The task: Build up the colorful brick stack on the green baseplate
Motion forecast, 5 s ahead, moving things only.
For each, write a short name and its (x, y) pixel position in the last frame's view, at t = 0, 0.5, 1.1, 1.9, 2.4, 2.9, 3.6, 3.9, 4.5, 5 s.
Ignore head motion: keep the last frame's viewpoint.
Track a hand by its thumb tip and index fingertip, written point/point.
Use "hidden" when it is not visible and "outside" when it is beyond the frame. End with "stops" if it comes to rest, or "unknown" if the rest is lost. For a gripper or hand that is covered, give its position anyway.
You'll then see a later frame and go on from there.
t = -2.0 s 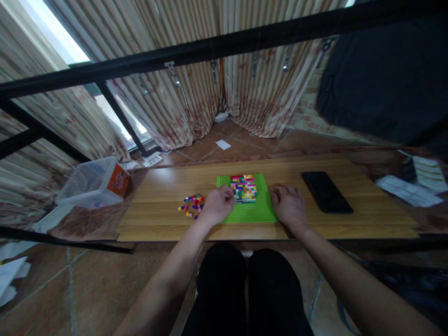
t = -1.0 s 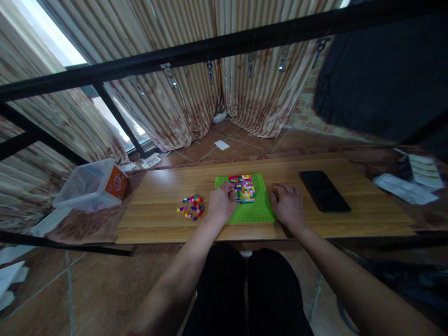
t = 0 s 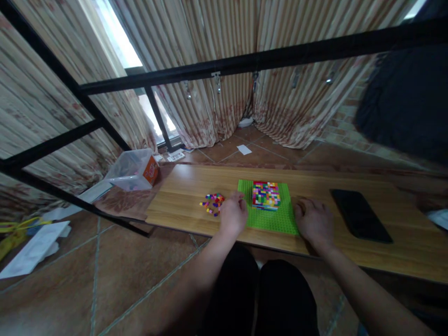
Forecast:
small toy brick: hidden hidden (223, 198) (256, 200) (256, 200) (259, 199) hidden hidden hidden hidden
small red toy brick: hidden hidden hidden hidden hidden hidden hidden hidden (240, 201) (255, 195)
left hand: (241, 202)/(244, 197) (216, 202)/(219, 201) (224, 198)/(228, 198) (259, 202)/(258, 200) (256, 202)/(259, 201) (258, 201)/(262, 201) (227, 214)/(228, 211) (221, 213)/(220, 212) (245, 201)/(248, 202) (255, 196)/(258, 195)

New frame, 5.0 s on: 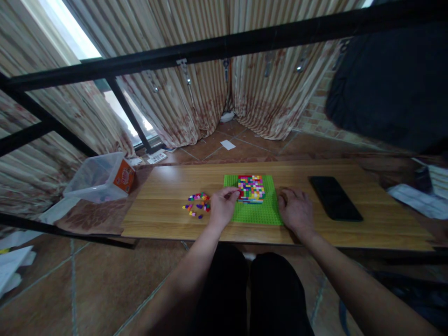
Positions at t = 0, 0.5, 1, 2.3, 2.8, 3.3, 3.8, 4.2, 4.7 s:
small toy brick: hidden hidden hidden (218, 206) (232, 199) (236, 196) (237, 196) (238, 195) hidden
left hand: (238, 193)/(241, 192) (240, 192)/(240, 191) (239, 192)/(240, 192) (219, 208)/(223, 208) (234, 200)/(236, 200) (239, 197)/(239, 196) (238, 197)/(240, 198) (240, 198)/(239, 199) (234, 192)/(236, 198)

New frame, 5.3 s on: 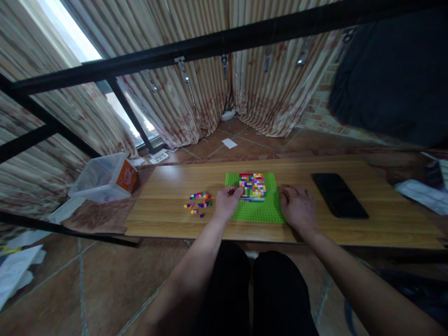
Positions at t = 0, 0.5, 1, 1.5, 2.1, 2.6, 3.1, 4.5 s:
green baseplate with colorful brick stack: (253, 196) (252, 196) (250, 201) (251, 203) (251, 203) (247, 202) stops
left hand: (241, 188)/(242, 193) (256, 193)/(236, 180) (264, 200)/(238, 175) (222, 199)/(217, 184) (200, 196)/(200, 196) (214, 208)/(214, 199) (237, 222)/(230, 206) (235, 217)/(229, 203)
right hand: (283, 195)/(283, 191) (283, 195)/(283, 191) (283, 196)/(284, 192) (285, 196)/(284, 191) (286, 196)/(286, 190) (269, 201)/(271, 189) (263, 214)/(272, 206) (318, 196)/(347, 189)

